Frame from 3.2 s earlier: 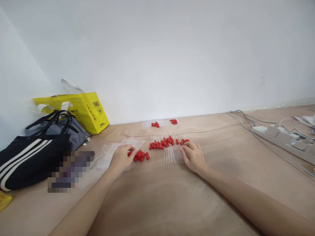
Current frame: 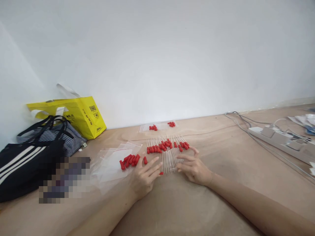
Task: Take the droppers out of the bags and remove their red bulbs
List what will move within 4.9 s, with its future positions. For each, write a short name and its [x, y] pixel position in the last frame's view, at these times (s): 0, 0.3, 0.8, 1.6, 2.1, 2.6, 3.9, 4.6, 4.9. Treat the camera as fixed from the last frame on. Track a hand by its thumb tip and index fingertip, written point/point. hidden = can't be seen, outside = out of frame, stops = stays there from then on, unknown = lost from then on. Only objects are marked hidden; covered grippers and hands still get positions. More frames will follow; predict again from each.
red dropper bulb: [161, 173] [149, 161] [114, 160] hidden hidden hidden hidden hidden hidden
glass dropper tube: [175, 170] [181, 151] [183, 156] hidden hidden hidden hidden hidden hidden
red dropper bulb: hidden hidden hidden hidden [147, 147] [164, 167] [166, 168] [166, 171] [155, 167]
glass dropper tube: hidden hidden hidden hidden [151, 140] [172, 167] [171, 168] [170, 171] [174, 164]
left hand: [156, 173]/[161, 175] [147, 164]/[150, 159] [116, 161]/[114, 159] [146, 156]/[145, 153] [149, 150]/[149, 148] [160, 168]/[162, 166] [162, 168]/[167, 166] [165, 170]/[167, 171] [152, 167]/[157, 170]
right hand: [182, 166]/[177, 168] [187, 155]/[182, 155] [190, 159]/[186, 160] [184, 157]/[182, 158] [184, 158]/[181, 158] [174, 166]/[173, 166] [174, 165]/[173, 166] [174, 170]/[171, 170] [180, 165]/[178, 166]

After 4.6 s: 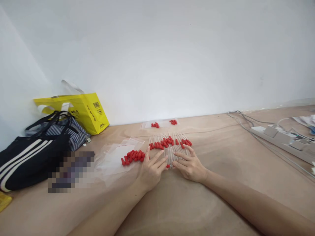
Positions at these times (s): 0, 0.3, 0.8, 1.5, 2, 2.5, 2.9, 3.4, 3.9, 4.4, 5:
red dropper bulb: [168, 166] [157, 163] [141, 149] [134, 145] hidden hidden hidden hidden hidden hidden hidden
glass dropper tube: [172, 166] [176, 160] [178, 149] hidden hidden hidden hidden hidden hidden hidden hidden
red dropper bulb: hidden hidden hidden hidden hidden hidden [159, 157] [164, 162] [166, 164] [166, 166] [157, 157]
glass dropper tube: hidden hidden hidden hidden hidden hidden [167, 155] [169, 162] [170, 165] [170, 167] [180, 146]
left hand: [167, 165]/[169, 166] [154, 162]/[159, 165] [139, 152]/[142, 146] [134, 147]/[133, 146] [147, 143]/[144, 146] [147, 141]/[144, 145] [157, 157]/[157, 159] [164, 162]/[167, 158] [161, 163]/[167, 164] [157, 165]/[165, 166] [152, 158]/[156, 155]
right hand: [175, 165]/[173, 166] [182, 161]/[180, 162] [182, 153]/[175, 150] [180, 157]/[177, 154] [180, 157]/[177, 155] [181, 155]/[178, 154] [176, 157]/[172, 152] [174, 161]/[167, 160] [176, 163]/[170, 164] [175, 164]/[171, 165] [184, 149]/[180, 147]

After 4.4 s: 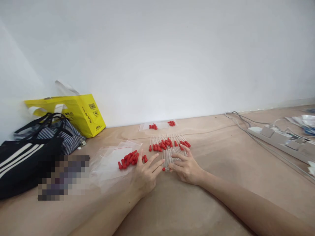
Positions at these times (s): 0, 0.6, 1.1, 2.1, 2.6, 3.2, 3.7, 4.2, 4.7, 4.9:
red dropper bulb: [164, 169] [155, 160] [134, 149] hidden hidden hidden hidden hidden hidden hidden
glass dropper tube: [168, 170] [178, 148] [179, 150] hidden hidden hidden hidden hidden hidden hidden
red dropper bulb: [150, 149] [150, 149] [150, 149] hidden hidden [164, 164] [165, 165] [164, 167] [164, 169] [151, 163]
glass dropper tube: hidden hidden hidden hidden hidden [169, 163] [169, 165] [168, 168] [169, 168] [176, 156]
left hand: [155, 168]/[163, 170] [150, 161]/[154, 158] [133, 152]/[134, 147] [151, 145]/[148, 150] unknown
right hand: [173, 167]/[170, 168] [183, 151]/[178, 149] [182, 153]/[175, 151] [176, 167]/[173, 155] [178, 159]/[175, 153] [174, 162]/[167, 162] [173, 164]/[168, 164] [171, 167]/[170, 167] [175, 165]/[173, 167] [181, 158]/[176, 156]

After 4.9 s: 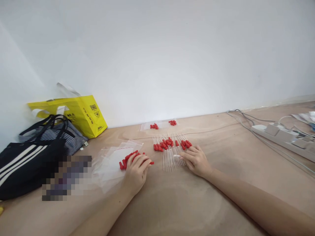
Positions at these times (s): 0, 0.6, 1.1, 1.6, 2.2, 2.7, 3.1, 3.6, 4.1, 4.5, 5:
red dropper bulb: [152, 163] [131, 165] [132, 168] hidden hidden hidden hidden hidden hidden hidden hidden
glass dropper tube: [178, 156] [178, 149] hidden hidden hidden hidden hidden hidden hidden hidden hidden
red dropper bulb: hidden hidden hidden hidden [149, 149] [165, 163] [166, 162] [165, 166] [165, 169] [157, 167] [130, 149]
glass dropper tube: hidden hidden hidden hidden [151, 141] [172, 161] [172, 161] [169, 166] [170, 169] [175, 162] [176, 151]
left hand: [149, 163]/[153, 163] [132, 167]/[132, 167] [130, 168]/[126, 168] [149, 155]/[148, 153] [148, 152]/[150, 148] [162, 166]/[166, 163] [163, 166]/[166, 161] [164, 166]/[166, 166] [163, 168]/[166, 170] [155, 166]/[160, 169] [129, 152]/[131, 145]
right hand: [182, 157]/[178, 156] [181, 152]/[176, 152] [177, 155]/[177, 156] [180, 155]/[180, 156] [178, 158]/[177, 158] [176, 160]/[169, 160] [175, 160]/[171, 161] [174, 164]/[169, 165] [173, 167]/[171, 168] [177, 162]/[176, 163] [181, 155]/[174, 152]

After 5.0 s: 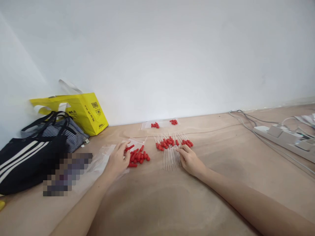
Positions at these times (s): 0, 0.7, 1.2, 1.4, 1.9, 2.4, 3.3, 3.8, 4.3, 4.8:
red dropper bulb: [130, 147] [118, 150] hidden hidden hidden hidden hidden hidden hidden hidden
red dropper bulb: hidden hidden hidden [142, 139] [164, 164] [165, 164] [165, 170] [155, 168] [134, 149] hidden
glass dropper tube: hidden hidden [146, 139] [147, 132] [170, 163] [170, 164] [170, 169] [178, 156] [181, 151] hidden
left hand: [129, 150]/[132, 143] [126, 148]/[123, 152] [146, 143]/[143, 145] [145, 141]/[143, 144] [165, 164]/[163, 166] [165, 165]/[169, 160] [161, 169]/[166, 171] [153, 167]/[156, 168] [141, 146]/[140, 147] [153, 144]/[147, 147]
right hand: [182, 154]/[174, 151] [177, 155]/[175, 158] [184, 155]/[185, 159] [183, 156]/[183, 159] [175, 163]/[171, 159] [174, 165]/[168, 160] [178, 166]/[173, 169] [184, 158]/[179, 155] [184, 151]/[181, 150] [180, 152]/[181, 153]

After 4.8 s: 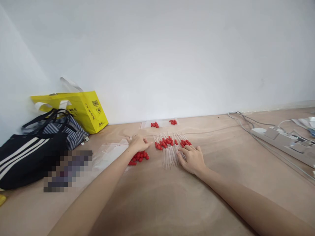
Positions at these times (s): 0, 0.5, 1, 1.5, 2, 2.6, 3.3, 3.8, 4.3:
red dropper bulb: hidden [155, 143] [160, 164] [163, 162] [165, 165] [165, 168] [152, 161] [129, 148] hidden
glass dropper tube: hidden [157, 136] [168, 162] [168, 163] [170, 165] [171, 166] [179, 144] [170, 149] hidden
left hand: [153, 143]/[147, 146] [156, 145]/[152, 151] [160, 164]/[159, 165] [162, 164]/[166, 159] [161, 165]/[166, 165] [162, 167]/[166, 167] [151, 160]/[154, 155] [132, 148]/[130, 148] [140, 142]/[137, 145]
right hand: [179, 151]/[179, 152] [183, 150]/[184, 154] [172, 163]/[169, 157] [173, 162]/[168, 161] [173, 164]/[170, 164] [176, 165]/[172, 166] [183, 153]/[177, 146] [175, 154]/[169, 154] [176, 154]/[174, 154]

